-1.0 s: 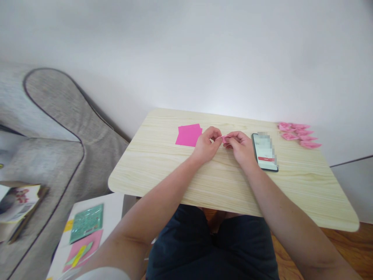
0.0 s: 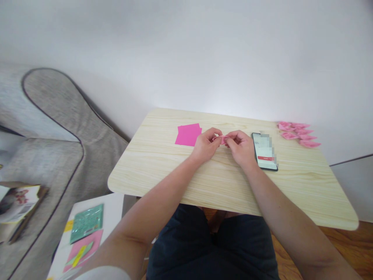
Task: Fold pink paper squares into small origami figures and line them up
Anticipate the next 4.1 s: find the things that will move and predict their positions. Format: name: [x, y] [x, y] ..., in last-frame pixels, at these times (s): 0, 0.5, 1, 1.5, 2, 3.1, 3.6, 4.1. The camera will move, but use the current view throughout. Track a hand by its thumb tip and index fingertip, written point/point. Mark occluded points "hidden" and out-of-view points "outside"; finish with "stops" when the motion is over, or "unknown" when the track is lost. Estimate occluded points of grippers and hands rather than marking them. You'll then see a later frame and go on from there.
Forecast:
left hand: [222, 139]/[222, 138] [220, 139]/[219, 135] [218, 135]/[220, 132] [222, 141]/[218, 141] [222, 141]/[215, 140] [219, 139]/[214, 137] [219, 140]/[214, 137] [220, 140]/[213, 134]
right hand: [226, 138]/[226, 138] [224, 141]/[225, 136] [221, 142]/[223, 141] [223, 142]/[223, 144] [222, 142]/[224, 143] [221, 142]/[221, 143] [221, 142]/[222, 145] [221, 142]/[222, 145]

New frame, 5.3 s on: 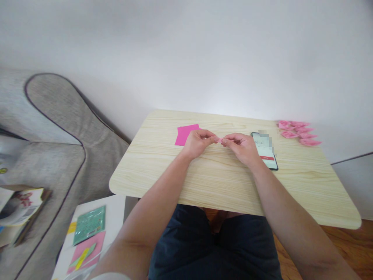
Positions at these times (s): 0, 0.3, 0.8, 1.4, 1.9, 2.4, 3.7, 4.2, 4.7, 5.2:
left hand: [221, 138]/[218, 140] [221, 140]/[218, 142] [219, 138]/[217, 137] [218, 138]/[215, 141] [211, 140]/[213, 139] [212, 143]/[216, 143] [215, 148]/[219, 149] [216, 148]/[220, 148] [215, 146]/[219, 145] [214, 145]/[218, 145]

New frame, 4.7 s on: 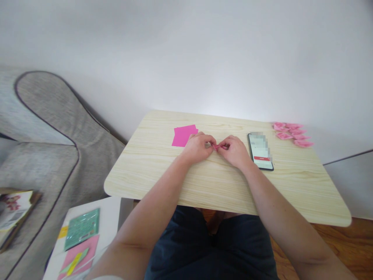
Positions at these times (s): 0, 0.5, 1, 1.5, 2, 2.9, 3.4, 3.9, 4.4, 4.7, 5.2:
small folded pink origami figure: [217, 147] [217, 147] [224, 146] [237, 154] [292, 141] [288, 138] stops
left hand: [212, 147]/[216, 146] [212, 146]/[216, 146] [213, 146]/[217, 146] [223, 151]/[228, 146] [222, 150]/[226, 145] [222, 149]/[226, 144] [222, 149]/[226, 144] [222, 149]/[226, 144] [222, 149]/[225, 146] [221, 148]/[224, 149] [184, 134]/[179, 124]
right hand: [218, 147]/[219, 149] [218, 148]/[218, 149] [233, 146]/[231, 144] [249, 153]/[246, 151] [300, 144]/[298, 141] [296, 138]/[292, 135] [288, 139]/[284, 135] unknown

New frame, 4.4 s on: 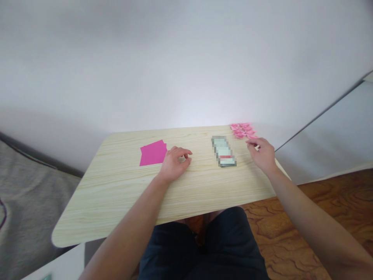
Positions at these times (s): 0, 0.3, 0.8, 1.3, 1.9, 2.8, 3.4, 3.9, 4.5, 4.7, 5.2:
pink paper square: [153, 154] [153, 154] [153, 153] [157, 155] [158, 156] [157, 158] [149, 148] [191, 179] [199, 187] stops
pink paper square: [154, 149] [154, 149] [154, 149] [160, 150] [164, 151] [163, 154] [161, 155] [157, 154] stops
left hand: [189, 158]/[192, 155] [189, 157]/[191, 157] [151, 152]/[144, 143] [154, 155]/[151, 147] [159, 158]/[160, 154] [155, 158]/[157, 159] [138, 160]/[140, 158] [185, 193]/[187, 193] [189, 197]/[190, 190] [190, 195]/[188, 183] [188, 189]/[184, 177]
right hand: [251, 144]/[247, 142] [217, 167]/[213, 167] [169, 173]/[169, 160] [167, 162]/[166, 157] [165, 161]/[163, 156] [166, 162]/[163, 159] [171, 162]/[164, 153] [198, 192]/[193, 187] [206, 189]/[205, 186] [206, 185]/[208, 186] [206, 183]/[208, 183]

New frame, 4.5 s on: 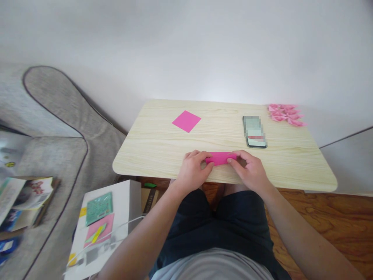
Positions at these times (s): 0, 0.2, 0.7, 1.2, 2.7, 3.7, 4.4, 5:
left hand: [211, 163]/[213, 158] [212, 161]/[212, 152] [211, 156]/[209, 145] [210, 156]/[209, 146] [211, 155]/[210, 154] [215, 159]/[209, 146] [211, 159]/[208, 141] [209, 167]/[213, 167]
right hand: [229, 160]/[228, 157] [229, 157]/[231, 158] [230, 155]/[231, 156] [228, 155]/[230, 156] [228, 154]/[229, 149] [229, 153]/[232, 147] [227, 155]/[229, 146] [231, 159]/[231, 158]

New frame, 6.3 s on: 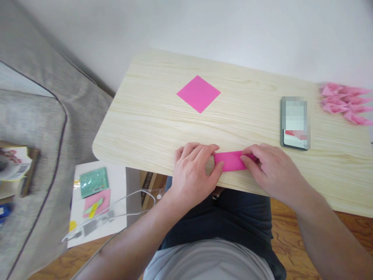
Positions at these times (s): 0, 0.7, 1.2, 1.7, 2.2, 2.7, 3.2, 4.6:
left hand: [221, 161]/[220, 150] [219, 163]/[217, 152] [218, 163]/[217, 153] [219, 164]/[217, 153] [216, 170]/[220, 168] [215, 170]/[220, 169] [215, 171]/[220, 169] [219, 168]/[223, 165]

